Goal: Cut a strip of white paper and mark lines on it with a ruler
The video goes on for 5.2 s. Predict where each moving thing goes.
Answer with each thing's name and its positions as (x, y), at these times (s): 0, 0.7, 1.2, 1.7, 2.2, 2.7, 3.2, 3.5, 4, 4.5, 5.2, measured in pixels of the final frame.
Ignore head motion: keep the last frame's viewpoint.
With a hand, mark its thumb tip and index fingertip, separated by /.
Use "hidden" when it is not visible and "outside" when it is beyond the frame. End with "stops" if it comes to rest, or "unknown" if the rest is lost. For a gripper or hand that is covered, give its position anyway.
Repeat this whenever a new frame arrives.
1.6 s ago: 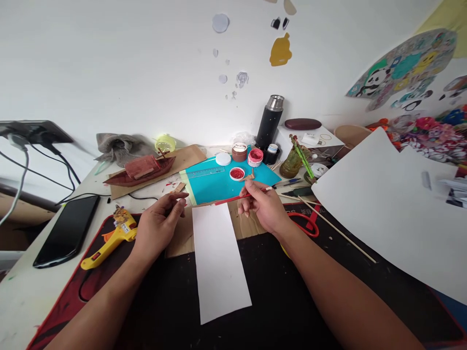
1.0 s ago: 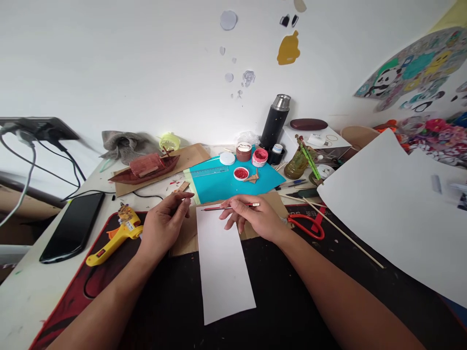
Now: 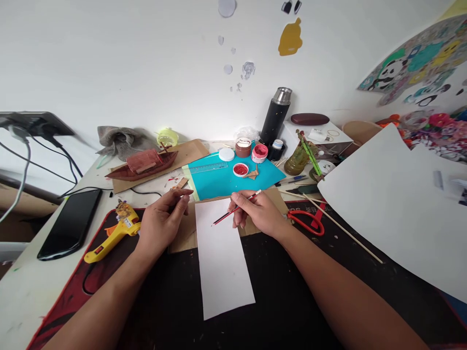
red pencil: (236, 208) (242, 196) (243, 195) (249, 197) (248, 201) (256, 188) (257, 185) (256, 188) stops
left hand: (189, 195)/(191, 194) (189, 196)/(192, 195) (190, 197)/(193, 196) (190, 197)/(193, 196) (191, 198)/(193, 196) (191, 198)/(194, 196) (190, 198)/(193, 196) (189, 198)/(193, 196) (230, 252)/(235, 239) (229, 262)/(234, 244) (226, 266)/(232, 249)
right hand: (230, 191)/(230, 212) (238, 181)/(235, 197) (237, 182)/(235, 198) (245, 177)/(243, 198) (242, 179)/(243, 204) (257, 168)/(249, 188) (254, 170)/(249, 185) (254, 170)/(250, 191) (250, 173)/(240, 189) stops

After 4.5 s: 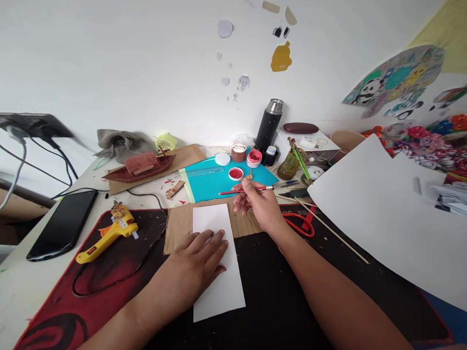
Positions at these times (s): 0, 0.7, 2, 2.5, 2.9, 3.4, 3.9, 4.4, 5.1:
red pencil: (246, 191) (246, 190) (321, 228) (320, 234) (319, 237) (313, 233) (309, 233) (269, 204) (255, 190)
clear plastic ruler: (206, 171) (206, 171) (206, 171) (206, 171) (206, 171) (206, 171) (205, 163) (220, 221) (213, 205)
left hand: (222, 262)/(228, 244) (219, 266)/(226, 249) (241, 196)/(239, 198) (186, 170)/(185, 171) (187, 185)/(190, 178) (202, 181)/(202, 171) (184, 171)/(191, 168) (202, 225)/(210, 222) (208, 251)/(226, 238)
right hand: (242, 176)/(234, 191) (242, 176)/(233, 190) (312, 215)/(295, 226) (314, 224)/(298, 230) (308, 225)/(294, 230) (306, 223)/(293, 231) (300, 223)/(288, 233) (256, 212)/(250, 206) (242, 189)/(240, 197)

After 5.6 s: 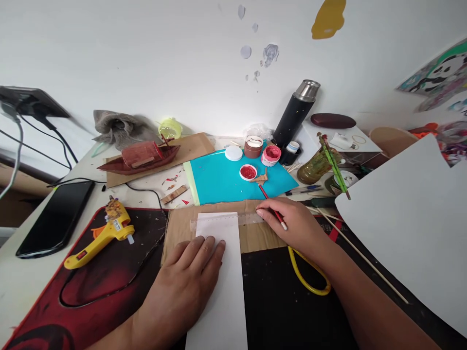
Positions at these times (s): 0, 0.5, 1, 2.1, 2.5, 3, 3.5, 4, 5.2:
red pencil: (272, 206) (268, 209) (264, 212) (270, 209) stops
clear plastic ruler: (228, 220) (223, 220) (215, 220) (226, 217) stops
left hand: (212, 264)/(224, 245) (217, 260)/(220, 241) (221, 261)/(225, 236) (217, 259)/(219, 229) (220, 258)/(219, 228) stops
right hand: (260, 209)/(257, 215) (255, 220)/(254, 214) (251, 221)/(250, 215) (257, 216)/(256, 214) stops

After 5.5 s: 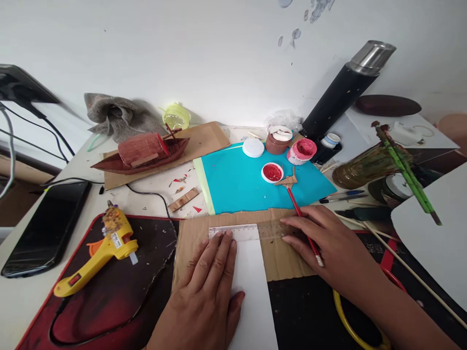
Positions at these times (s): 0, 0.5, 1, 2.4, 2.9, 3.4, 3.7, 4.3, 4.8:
red pencil: (304, 225) (304, 224) (305, 224) (272, 221) (266, 224) (265, 223) (263, 223) (269, 223) (273, 223)
right hand: (287, 233)/(282, 223) (287, 233)/(282, 223) (287, 233)/(282, 222) (252, 207)/(254, 228) (244, 210)/(249, 234) (243, 211)/(249, 234) (243, 212)/(249, 235) (247, 208)/(252, 233) (252, 210)/(255, 234)

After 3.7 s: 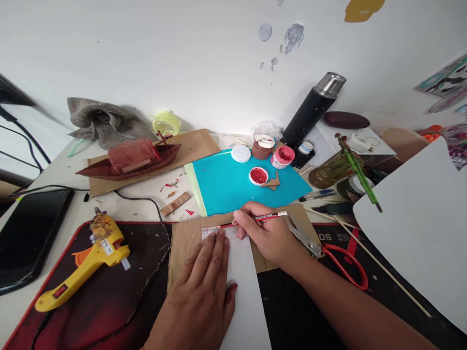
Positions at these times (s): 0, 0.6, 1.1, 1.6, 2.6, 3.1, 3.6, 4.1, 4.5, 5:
red pencil: (252, 220) (256, 219) (260, 218) (258, 219) (253, 223) (254, 223) (254, 222) (255, 222) (255, 221) (262, 220)
right hand: (233, 210)/(239, 231) (237, 207)/(242, 229) (242, 209)/(245, 230) (239, 208)/(245, 229) (233, 218)/(238, 235) (234, 216)/(240, 234) (235, 214)/(243, 235) (235, 214)/(244, 235) (236, 215)/(244, 235) (242, 210)/(251, 232)

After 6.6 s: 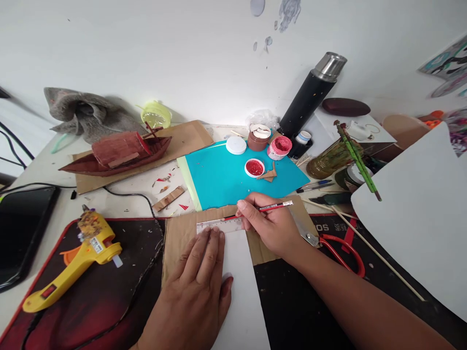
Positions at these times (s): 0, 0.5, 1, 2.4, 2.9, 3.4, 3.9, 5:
red pencil: (256, 211) (256, 211) (256, 210) (256, 211) (257, 210) (256, 210) (257, 210) (265, 208)
left hand: (232, 274)/(230, 230) (231, 273)/(230, 231) (231, 273)/(227, 234) (231, 273)/(231, 231) (231, 273)/(231, 231) (231, 273)/(230, 230) (231, 273)/(231, 232) (231, 274)/(228, 239)
right hand: (237, 199)/(244, 222) (236, 200)/(245, 222) (236, 200)/(244, 221) (236, 200)/(242, 221) (236, 200)/(245, 222) (236, 200)/(244, 223) (236, 199)/(244, 223) (248, 195)/(247, 215)

